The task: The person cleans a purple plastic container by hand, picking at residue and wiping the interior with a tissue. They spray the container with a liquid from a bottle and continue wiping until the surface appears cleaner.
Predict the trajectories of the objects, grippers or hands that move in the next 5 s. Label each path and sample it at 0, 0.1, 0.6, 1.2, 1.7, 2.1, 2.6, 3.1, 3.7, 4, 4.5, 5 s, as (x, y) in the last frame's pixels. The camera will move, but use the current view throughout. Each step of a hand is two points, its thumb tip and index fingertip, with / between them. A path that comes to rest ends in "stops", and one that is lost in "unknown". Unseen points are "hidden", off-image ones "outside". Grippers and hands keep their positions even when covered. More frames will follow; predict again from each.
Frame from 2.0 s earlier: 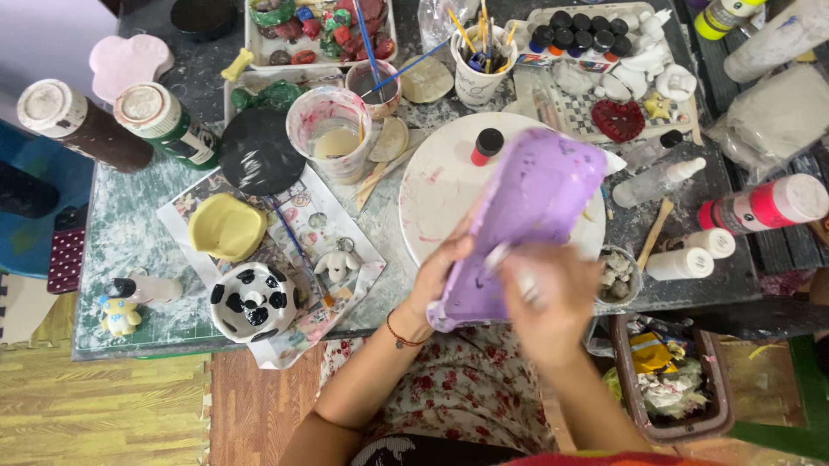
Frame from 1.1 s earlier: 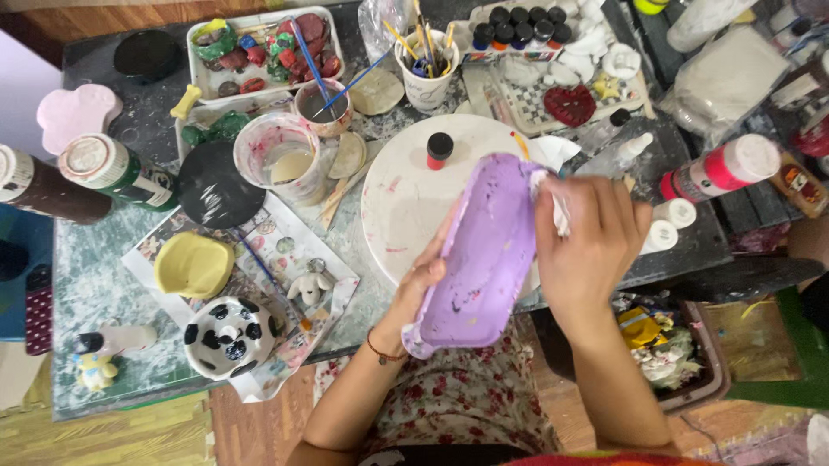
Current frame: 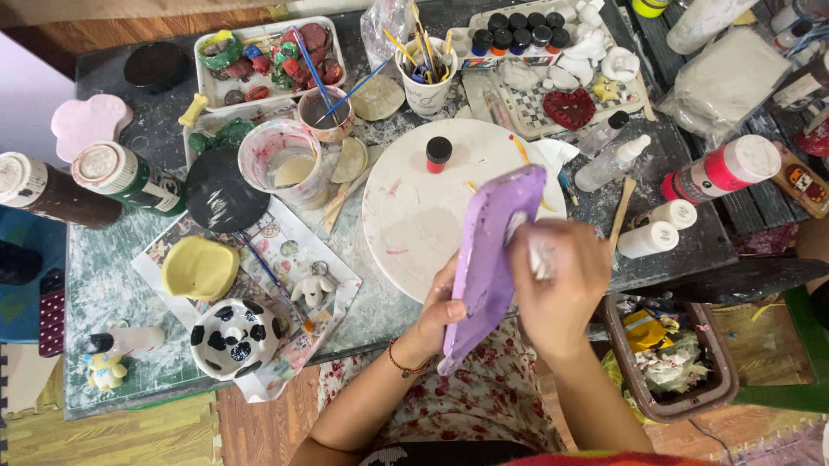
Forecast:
purple plastic tray: (492, 263) (500, 274) (497, 271) (473, 258) (487, 269) (467, 262) (483, 272) (498, 278) (503, 290) (505, 293) (502, 290) (515, 289)
crumpled white tissue: (535, 251) (567, 231) (553, 257) (557, 280) (580, 274) (503, 269) (588, 300) (572, 304) (583, 306) (582, 309) (608, 320) (634, 331)
left hand: (463, 309)/(490, 239) (479, 328)/(501, 245) (485, 345)/(495, 256) (435, 295)/(478, 249) (433, 303)/(486, 259) (423, 314)/(477, 269) (420, 308)/(502, 241) (456, 296)/(483, 279) (462, 310)/(485, 292) (459, 311)/(484, 292) (455, 305)/(457, 305) (465, 306)/(482, 274)
right hand: (516, 234)/(527, 236) (540, 209)/(556, 212) (525, 244)/(540, 240) (561, 269)/(566, 268) (569, 262)/(575, 254) (485, 259)/(494, 246) (578, 293)/(589, 277) (536, 287)/(541, 277) (544, 293)/(554, 297) (543, 293)/(549, 288) (540, 297)/(548, 272) (548, 283)/(554, 264)

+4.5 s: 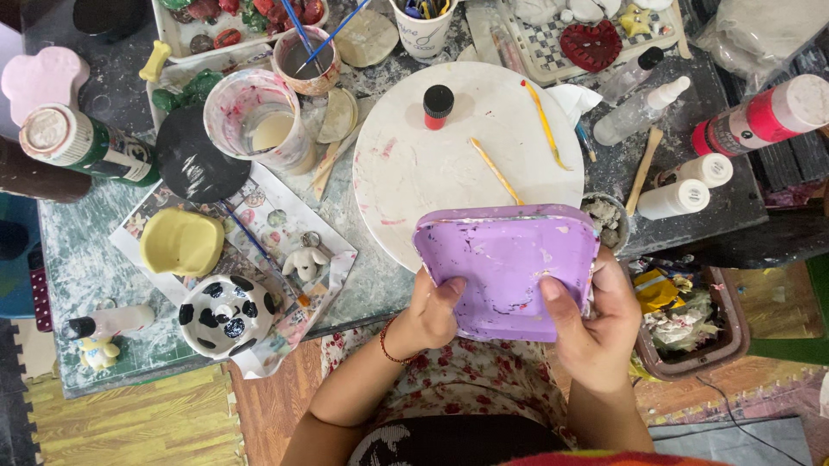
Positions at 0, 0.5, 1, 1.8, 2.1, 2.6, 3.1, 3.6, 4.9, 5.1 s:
purple plastic tray: (506, 272) (521, 270) (552, 269) (682, 319) (673, 312) (530, 266) (411, 268) (419, 262) (436, 266) (436, 266)
crumpled white tissue: (625, 307) (654, 319) (684, 332) hidden hidden hidden hidden (550, 205) hidden hidden
pink paint bottle with white cap: (762, 119) (762, 119) (762, 119) (762, 119) (762, 119) (762, 119) (762, 119) (762, 119) (794, 132) (783, 159)
left hand: (454, 286)/(457, 286) (465, 288)/(484, 253) (499, 278)/(503, 240) (655, 304)/(667, 281) (648, 294)/(647, 266) (493, 265)/(457, 188) (378, 269)/(313, 201) (366, 235)/(325, 186) (646, 167)/(691, 125) (703, 215)/(790, 89)
right hand: (549, 283)/(559, 253) (558, 265)/(565, 242) (708, 322)/(702, 316) (752, 329)/(768, 319) (747, 313)/(728, 327) (575, 272)/(581, 237) (484, 218)/(490, 189) (528, 204)/(545, 187) (771, 135)/outside (781, 147)/outside

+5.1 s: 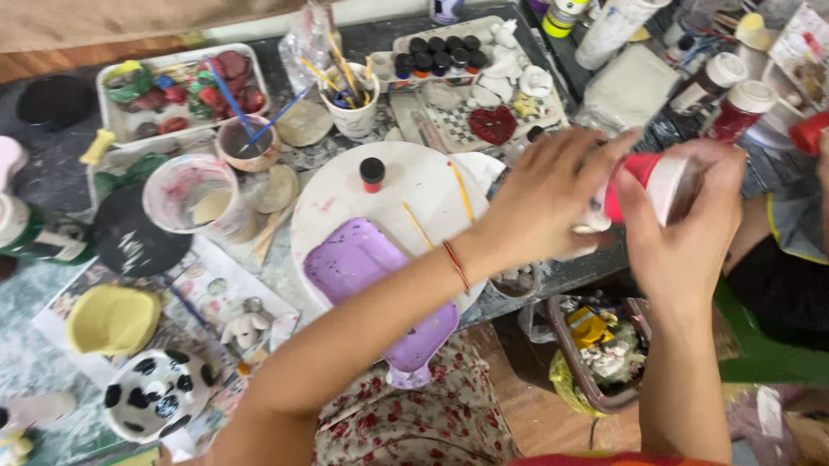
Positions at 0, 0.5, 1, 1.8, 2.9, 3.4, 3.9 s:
pink paint bottle with white cap: (635, 190) (535, 243) (523, 238) (419, 264) (375, 315) (353, 310) (327, 319)
yellow paintbrush with red tip: (462, 192) (462, 192) (462, 192) (462, 192) (462, 192) (474, 164) (407, 266)
left hand: (590, 235)/(620, 141) (536, 296)/(526, 213) (536, 289)/(553, 249) (421, 313)/(430, 259) (372, 363)/(379, 284) (351, 354)/(347, 275) (334, 357)/(336, 287)
right hand: (627, 181)/(675, 168) (533, 233)/(550, 221) (534, 222)/(538, 183) (457, 307)/(436, 237) (461, 205)/(478, 187) (479, 177)/(486, 177) (413, 272)/(421, 260)

